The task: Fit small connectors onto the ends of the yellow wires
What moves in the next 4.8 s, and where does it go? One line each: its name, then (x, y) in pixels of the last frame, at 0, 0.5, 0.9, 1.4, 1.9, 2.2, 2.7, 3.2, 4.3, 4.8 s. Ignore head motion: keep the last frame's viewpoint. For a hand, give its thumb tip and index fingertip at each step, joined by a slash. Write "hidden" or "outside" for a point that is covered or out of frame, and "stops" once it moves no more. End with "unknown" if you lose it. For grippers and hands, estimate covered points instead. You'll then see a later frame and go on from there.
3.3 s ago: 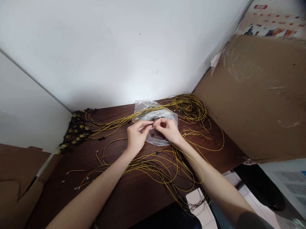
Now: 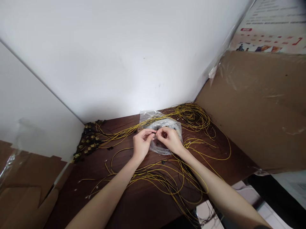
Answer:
yellow wire: (200, 176) (199, 178) (196, 179) (196, 180) (196, 180) (195, 181) (199, 179) stops

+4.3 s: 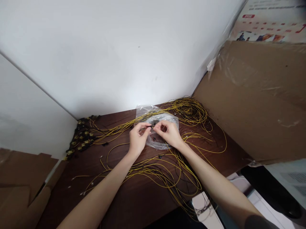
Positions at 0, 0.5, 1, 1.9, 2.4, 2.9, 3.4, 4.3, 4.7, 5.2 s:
small black connector: (151, 127) (151, 126) (152, 127) (151, 126) (151, 127) (152, 128) (152, 128) (145, 124) (147, 126) (150, 126)
yellow wire: (195, 172) (195, 171) (191, 172) (182, 174) (175, 180) stops
left hand: (151, 128)/(151, 126) (151, 128)/(152, 127) (153, 129)/(153, 128) (151, 129)/(152, 127) (151, 129)/(152, 128) (152, 129)/(153, 130) (152, 129)/(153, 129) (145, 126)/(149, 122) (148, 127)/(151, 125) (151, 128)/(151, 126)

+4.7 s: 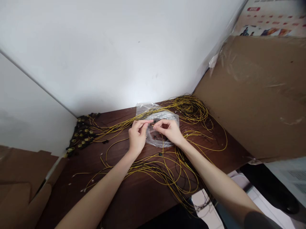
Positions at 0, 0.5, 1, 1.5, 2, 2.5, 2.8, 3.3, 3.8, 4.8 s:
small black connector: (147, 123) (150, 124) (152, 125) (151, 124) (152, 124) (153, 125) stops
left hand: (148, 124)/(151, 122) (151, 126)/(152, 123) (152, 127)/(150, 125) (151, 126)/(153, 122) (152, 127)/(153, 122) stops

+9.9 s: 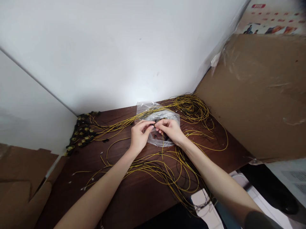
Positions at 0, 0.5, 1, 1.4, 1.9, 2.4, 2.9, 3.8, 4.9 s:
right hand: (155, 124)/(156, 129) (155, 125)/(158, 129) (157, 126)/(158, 128) (155, 125)/(157, 128) (154, 126)/(156, 125) (155, 126)/(154, 125) (156, 125)/(162, 124) (154, 126)/(156, 125) (155, 126)/(155, 127)

